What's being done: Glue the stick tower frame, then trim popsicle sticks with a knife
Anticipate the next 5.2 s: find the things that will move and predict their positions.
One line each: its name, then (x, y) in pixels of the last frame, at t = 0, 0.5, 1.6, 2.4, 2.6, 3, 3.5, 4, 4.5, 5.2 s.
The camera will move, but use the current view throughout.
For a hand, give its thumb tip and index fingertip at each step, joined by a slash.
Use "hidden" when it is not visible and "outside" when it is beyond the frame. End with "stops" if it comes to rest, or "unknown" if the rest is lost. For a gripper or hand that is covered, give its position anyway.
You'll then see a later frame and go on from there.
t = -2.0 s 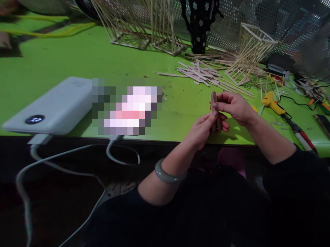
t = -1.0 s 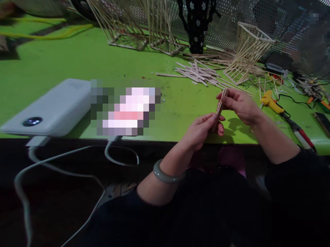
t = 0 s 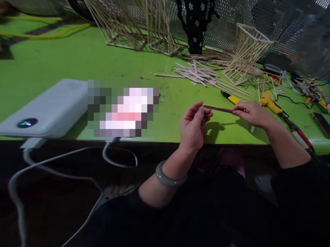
pair of wooden popsicle sticks: (219, 109) (209, 107) stops
wooden popsicle stick: hidden hidden hidden (225, 68) (228, 72) (229, 76) (221, 94) (212, 93) (206, 97) (206, 106)
wooden popsicle stick: hidden hidden hidden hidden hidden hidden (232, 95) (241, 85) (237, 94) hidden
left hand: (204, 108)/(202, 104) (224, 125)/(229, 126) (228, 132)/(232, 137) (226, 126)/(230, 131) (226, 126)/(229, 131) (224, 119)/(224, 123) (210, 88)/(214, 87) (197, 93)/(201, 92) (194, 90)/(199, 94) (202, 91)/(205, 100)
right hand: (232, 113)/(231, 114) (216, 112)/(217, 109) (205, 70)/(205, 71) (227, 65)/(226, 69) (233, 70)/(228, 69) (230, 72)/(231, 71) (227, 89)/(228, 91) (235, 73)/(236, 79) (230, 80)/(235, 87) (212, 71)/(208, 65)

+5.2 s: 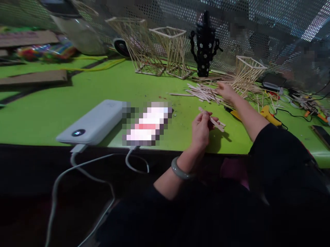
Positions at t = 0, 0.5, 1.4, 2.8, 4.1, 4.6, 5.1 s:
wooden popsicle stick: (211, 119) (216, 118) (211, 114) (226, 117) (227, 117) (229, 117) (227, 119)
yellow utility knife: (235, 114) (235, 114) (238, 115) (238, 126) (239, 125) (242, 122) (238, 130)
left hand: (208, 108)/(211, 115) (213, 109)/(210, 115) (215, 117)/(217, 117) (227, 122)/(225, 129) (226, 122)/(226, 129) (225, 125)/(229, 128) (225, 124)/(225, 128)
right hand: (216, 90)/(213, 85) (223, 122)/(221, 121) (238, 116)/(238, 113) (237, 130)/(237, 121) (236, 129)/(236, 121) (249, 119)/(251, 115) (236, 134)/(236, 126)

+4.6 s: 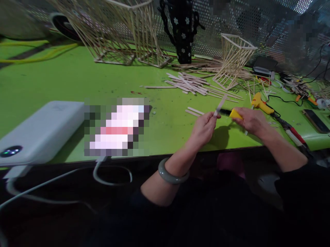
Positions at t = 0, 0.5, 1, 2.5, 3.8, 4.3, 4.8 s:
wooden popsicle stick: (218, 109) (216, 112) (216, 114) (225, 122) (207, 118) (211, 120) (213, 121)
yellow utility knife: (234, 114) (231, 122) (234, 118) (251, 106) (232, 128) (228, 120) (233, 112)
left hand: (215, 120)/(220, 122) (214, 118)/(215, 123) (212, 120)/(217, 124) (215, 128)/(219, 133) (209, 115)/(211, 117) (214, 119)/(215, 125) (216, 125)/(217, 129)
right hand: (241, 110)/(243, 105) (228, 128)/(228, 118) (229, 123)/(229, 114) (230, 115)/(234, 109) (221, 133)/(220, 130) (232, 124)/(229, 120) (240, 117)/(236, 113)

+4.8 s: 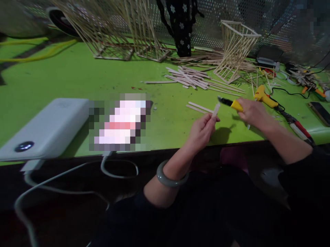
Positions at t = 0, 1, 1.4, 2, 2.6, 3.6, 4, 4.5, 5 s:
wooden popsicle stick: (214, 115) (217, 120) (216, 119) (215, 116) (218, 117) (219, 116) (215, 118) (218, 124) (219, 122)
yellow utility knife: (235, 105) (239, 95) (222, 85) (221, 97) stops
left hand: (217, 119)/(218, 123) (220, 121)/(221, 127) (220, 121)/(220, 126) (218, 116)/(219, 123) (221, 120)/(221, 126) (217, 117)/(214, 116) (208, 112)/(209, 113) (207, 112)/(206, 117) (206, 111)/(204, 117)
right hand: (242, 111)/(238, 106) (230, 100)/(233, 100) (219, 97)/(221, 90) (225, 90)/(220, 88) (218, 113)/(219, 113) (231, 123)/(231, 121) (230, 129)/(229, 131) (229, 135)/(231, 136) (231, 131)/(228, 128)

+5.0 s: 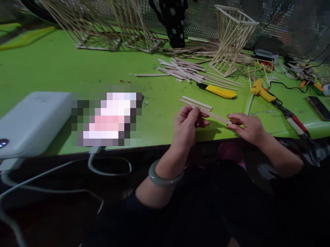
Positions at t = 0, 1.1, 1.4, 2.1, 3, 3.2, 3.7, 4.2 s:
wooden popsicle stick: (214, 117) (228, 118) (220, 111) (209, 111) (205, 111) (206, 111) (214, 114) (213, 110)
left hand: (200, 105)/(198, 111) (220, 123)/(223, 125) (214, 118)/(217, 124) (213, 113)/(213, 122) (208, 108)/(212, 114) (210, 109)/(213, 115) (216, 116)/(219, 122) (213, 115)/(217, 121)
right hand: (226, 126)/(224, 123) (238, 112)/(237, 115) (223, 105)/(228, 104) (213, 106)/(212, 107) (220, 134)/(221, 137) (221, 135)/(218, 137) (216, 107)/(216, 110) (217, 105)/(215, 107)

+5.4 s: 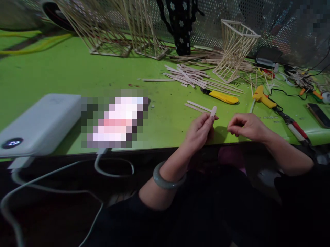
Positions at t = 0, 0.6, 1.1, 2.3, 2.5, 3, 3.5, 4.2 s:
wooden popsicle stick: (212, 116) (226, 122) (227, 117) (225, 121) (223, 121) (225, 121) (221, 121) (206, 99)
left hand: (216, 115)/(217, 122) (224, 127)/(220, 136) (216, 123)/(216, 129) (220, 125)/(220, 131) (222, 124)/(217, 132) (219, 124)/(220, 130) (217, 126)/(217, 131) (229, 138)/(230, 142)
right hand: (224, 130)/(228, 131) (231, 117)/(228, 119) (236, 114)/(236, 113) (232, 117)/(226, 117) (229, 119)/(223, 120) (229, 118)/(225, 118) (226, 119)/(221, 118) (215, 108)/(215, 107)

